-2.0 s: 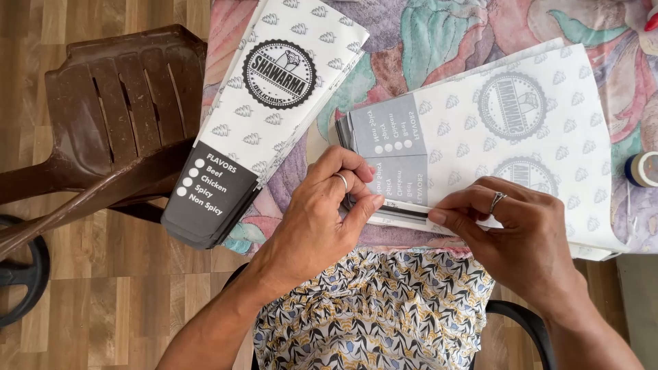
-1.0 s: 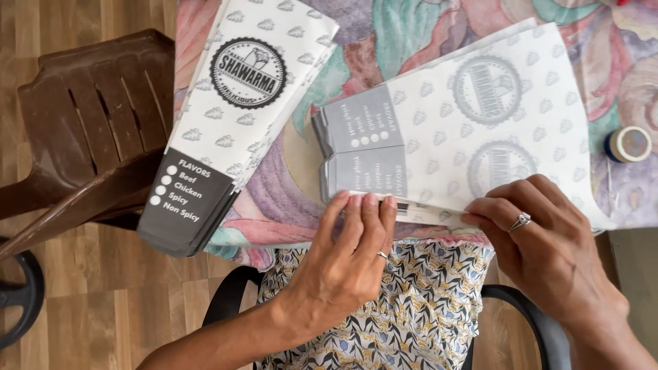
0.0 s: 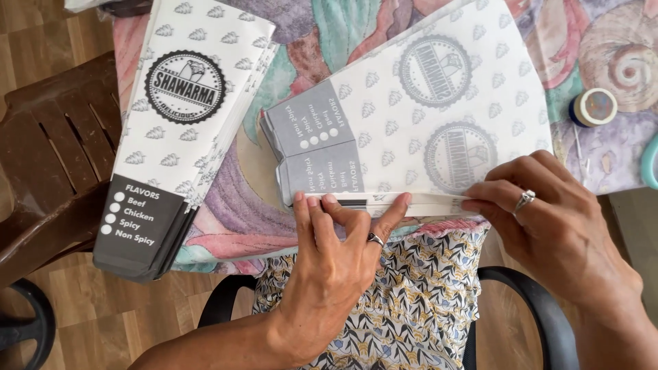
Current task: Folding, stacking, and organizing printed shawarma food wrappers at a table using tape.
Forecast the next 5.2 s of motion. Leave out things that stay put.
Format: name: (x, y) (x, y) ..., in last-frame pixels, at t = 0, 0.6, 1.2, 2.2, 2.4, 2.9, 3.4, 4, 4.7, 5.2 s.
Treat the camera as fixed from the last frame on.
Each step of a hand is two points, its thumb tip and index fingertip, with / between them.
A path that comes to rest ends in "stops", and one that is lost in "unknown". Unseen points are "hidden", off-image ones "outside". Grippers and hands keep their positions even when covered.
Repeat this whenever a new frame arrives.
printed shawarma wrapper: (409, 128) (409, 132) (410, 133) (408, 121) (402, 121) (394, 129) (391, 123) (399, 126) (384, 133) (374, 142)
small blue jar with cream lid: (593, 107) (593, 107) (593, 107) (593, 107) (593, 107) (475, 189) (436, 195) (551, 187) (374, 207) (346, 204)
left hand: (337, 221)/(409, 196) (346, 216)/(442, 198) (347, 218)/(442, 199) (354, 213)/(441, 185) (338, 209)/(438, 182) (348, 216)/(433, 184) (361, 210)/(430, 180) (344, 214)/(439, 184) (331, 206)/(350, 197) (394, 249)/(352, 193)
right hand: (471, 202)/(471, 192) (460, 194)/(473, 195) (484, 199)/(498, 196) (509, 178)/(535, 167) (533, 179)/(545, 154) (460, 215)/(477, 202) (434, 223)/(438, 203) (530, 209)/(551, 191) (379, 231)/(376, 195) (373, 232)/(375, 184)

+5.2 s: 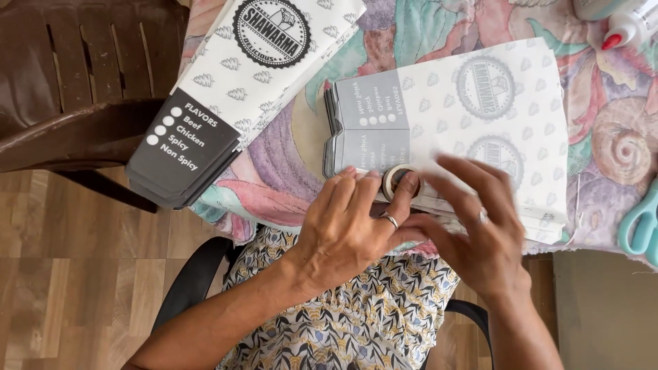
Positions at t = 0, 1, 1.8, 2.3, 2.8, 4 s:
small blue jar with cream lid: (401, 184) hidden (290, 150) stops
left hand: (432, 237)/(416, 174) (351, 177)/(350, 149) (359, 185)/(335, 203) (387, 165)/(379, 173) (406, 212)/(395, 201) (437, 220)/(403, 177)
right hand: (413, 218)/(431, 175) (438, 212)/(441, 202) (449, 203)/(444, 199) (442, 201)/(448, 195) (640, 161)/(628, 154) (463, 56)/(464, 55)

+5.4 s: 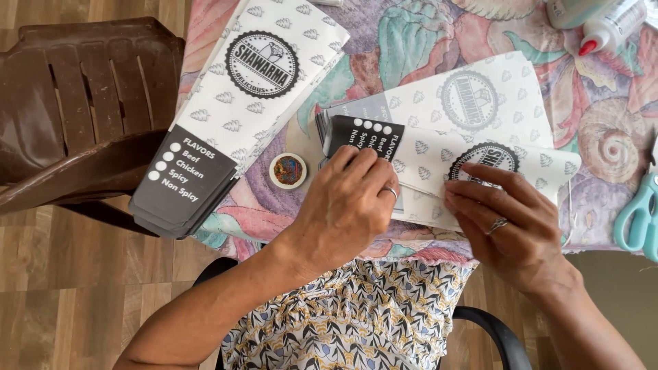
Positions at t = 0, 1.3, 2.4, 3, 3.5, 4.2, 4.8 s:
printed shawarma wrapper: (447, 164) (445, 161) (443, 158) (438, 160) (449, 160) (421, 171) (429, 165)
small blue jar with cream lid: (288, 171) (288, 171) (288, 171) (288, 171) (288, 171) (325, 121) (494, 146)
left hand: (386, 174)/(380, 190) (376, 152)/(370, 181) (385, 174)/(372, 202) (406, 173)/(395, 202) (385, 190)/(381, 169) (401, 217)/(423, 198) (365, 211)/(416, 185)
right hand: (448, 204)/(446, 201) (503, 220)/(503, 213) (502, 216)/(508, 202) (509, 219)/(505, 216) (383, 209)/(376, 193) (335, 139)/(319, 120) (497, 164)/(490, 146)

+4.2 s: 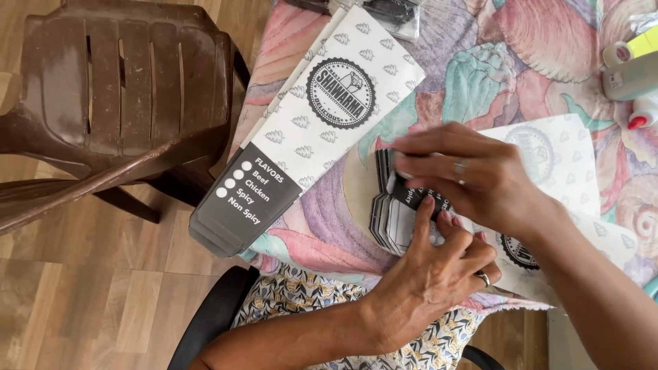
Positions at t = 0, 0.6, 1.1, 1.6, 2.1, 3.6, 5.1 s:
printed shawarma wrapper: (491, 231) (492, 221) (495, 212) (502, 223) (497, 212) (312, 115) (329, 120)
printed shawarma wrapper: (524, 149) (524, 149) (524, 149) (524, 149) (524, 149) (524, 149) (506, 198)
small blue jar with cream lid: (403, 164) (557, 213) (542, 187) (400, 150) (599, 220) (624, 228) (624, 228)
left hand: (448, 265)/(479, 253) (411, 252)/(474, 239) (423, 236)/(474, 228) (424, 246)/(474, 230) (447, 239)/(458, 238) (340, 172)/(275, 99) (451, 236)/(456, 245)
right hand: (409, 183)/(400, 163) (559, 231)/(556, 214) (542, 210)/(536, 191) (423, 170)/(406, 156) (601, 223)/(612, 211) (606, 239)/(631, 230) (517, 288)/(522, 272)

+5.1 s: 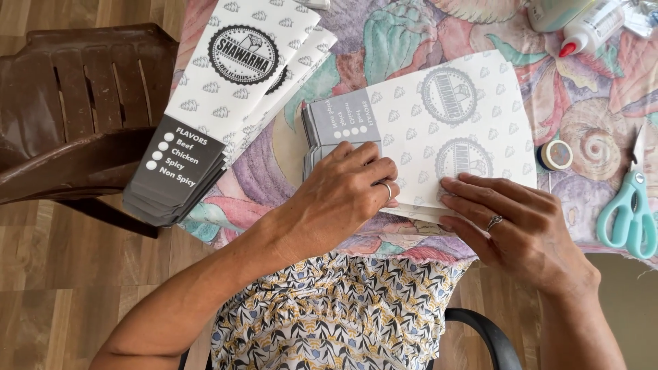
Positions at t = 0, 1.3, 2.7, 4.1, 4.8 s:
left hand: (380, 185)/(384, 192) (401, 207)/(397, 181) (428, 181)/(406, 189) (349, 187)/(334, 189) (348, 188)/(332, 194)
right hand: (442, 222)/(443, 204) (534, 226)/(532, 200) (438, 203)/(442, 189) (394, 200)/(392, 197) (408, 205)/(399, 188)

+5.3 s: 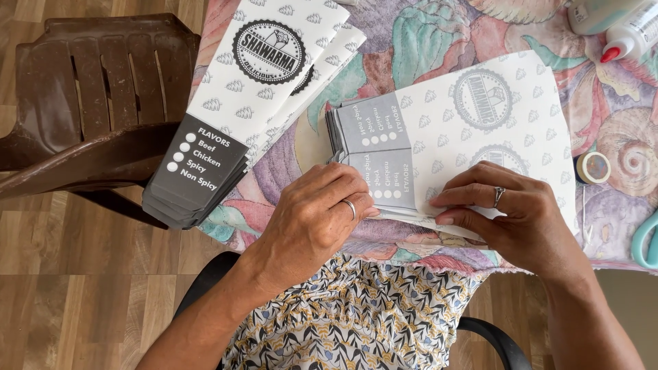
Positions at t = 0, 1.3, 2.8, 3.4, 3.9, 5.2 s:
printed shawarma wrapper: (452, 144) (456, 143) (456, 144) (461, 147) (471, 140) (468, 143)
left hand: (379, 201)/(361, 211) (378, 203)/(362, 195) (386, 225)/(411, 201) (397, 228)/(460, 210) (393, 206)/(503, 204) (401, 218)/(496, 207)
right hand: (441, 219)/(433, 202) (442, 212)/(431, 208) (490, 219)/(487, 210) (485, 210)/(493, 210) (537, 213)/(532, 212) (576, 179)/(605, 170)

